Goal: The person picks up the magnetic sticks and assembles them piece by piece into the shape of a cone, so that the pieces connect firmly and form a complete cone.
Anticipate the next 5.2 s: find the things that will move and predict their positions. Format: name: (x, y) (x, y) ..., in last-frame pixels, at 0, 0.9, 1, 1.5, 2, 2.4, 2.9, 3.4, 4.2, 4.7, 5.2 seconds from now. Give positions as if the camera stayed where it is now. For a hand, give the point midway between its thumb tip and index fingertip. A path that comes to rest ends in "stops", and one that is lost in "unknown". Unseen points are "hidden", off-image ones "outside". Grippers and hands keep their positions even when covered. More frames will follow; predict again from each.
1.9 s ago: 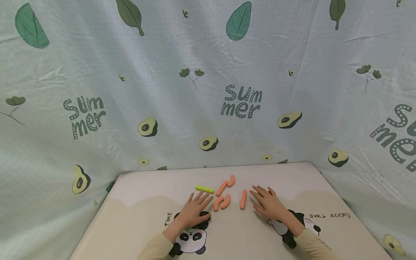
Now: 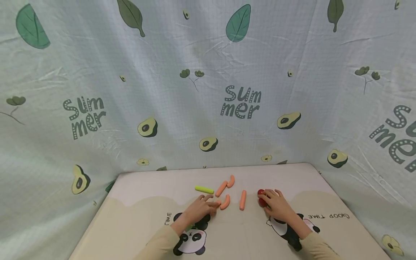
curved orange magnetic stick: (217, 204) (213, 218) (213, 218) (213, 219) (214, 218) (217, 217) (222, 215) (226, 217) (226, 219) (223, 224) (223, 226)
red magnetic ball: (262, 202) (261, 203) (261, 203) (261, 202) (260, 202) (256, 203) (250, 208) (241, 214) (234, 217) (231, 224) (231, 226)
left hand: (211, 212) (212, 220) (211, 220) (211, 220) (212, 219) (214, 216) (219, 215) (221, 217) (223, 219) (220, 225) (219, 225)
right hand: (258, 201) (258, 201) (258, 201) (258, 202) (256, 203) (252, 204) (245, 208) (237, 214) (229, 218) (227, 225) (227, 226)

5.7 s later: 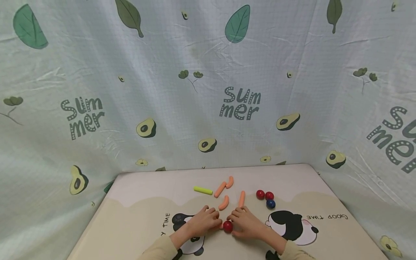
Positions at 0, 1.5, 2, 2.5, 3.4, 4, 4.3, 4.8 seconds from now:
curved orange magnetic stick: (220, 226) hidden (217, 211) (215, 210) stops
red magnetic ball: (228, 226) (228, 228) (223, 227) (219, 227) stops
right hand: (227, 227) (232, 203) (225, 202) (222, 204) (224, 204) (225, 205) (226, 204) (229, 209)

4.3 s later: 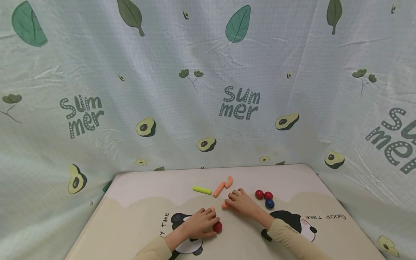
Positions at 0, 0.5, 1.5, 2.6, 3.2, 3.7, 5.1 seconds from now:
curved orange magnetic stick: (225, 206) (228, 209) (228, 221) (225, 227) (225, 230) stops
right hand: (226, 204) (228, 208) (228, 220) (225, 226) (226, 230) (225, 230) (244, 204)

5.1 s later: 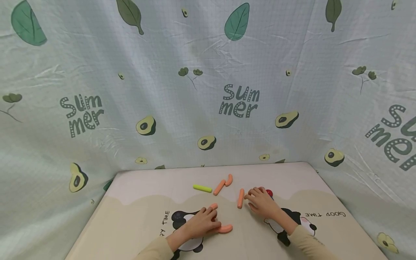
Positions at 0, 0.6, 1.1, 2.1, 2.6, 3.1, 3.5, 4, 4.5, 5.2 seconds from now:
red magnetic ball: hidden hidden hidden (256, 193) (255, 194) (250, 199) (247, 204) (242, 210) (238, 217) (233, 223)
right hand: (243, 201) (252, 190) (252, 189) (251, 191) (250, 194) (245, 199) (242, 204) (238, 210) (233, 218) (228, 224)

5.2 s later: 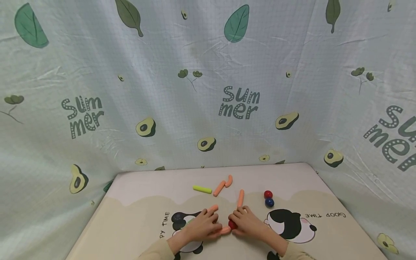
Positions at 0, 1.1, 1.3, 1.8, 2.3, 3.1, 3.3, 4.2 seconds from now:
red magnetic ball: (233, 224) (230, 227) (228, 229) (226, 229) (226, 230) (225, 234) stops
right hand: (228, 225) (227, 229) (226, 229) (227, 227) (233, 210) (233, 191) (230, 188) (226, 186)

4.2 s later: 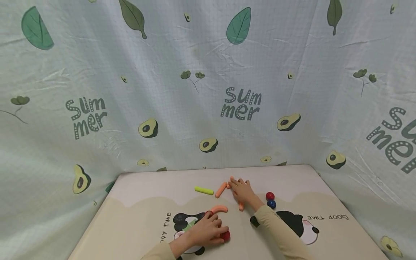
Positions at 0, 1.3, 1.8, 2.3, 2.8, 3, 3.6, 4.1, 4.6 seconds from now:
curved orange magnetic stick: (231, 183) (231, 194) (231, 195) (230, 201) (230, 209) (229, 212) (228, 223) (227, 229) (227, 232)
right hand: (228, 187) (230, 192) (231, 194) (229, 201) (228, 209) (226, 212) (227, 223) (224, 229) (225, 231)

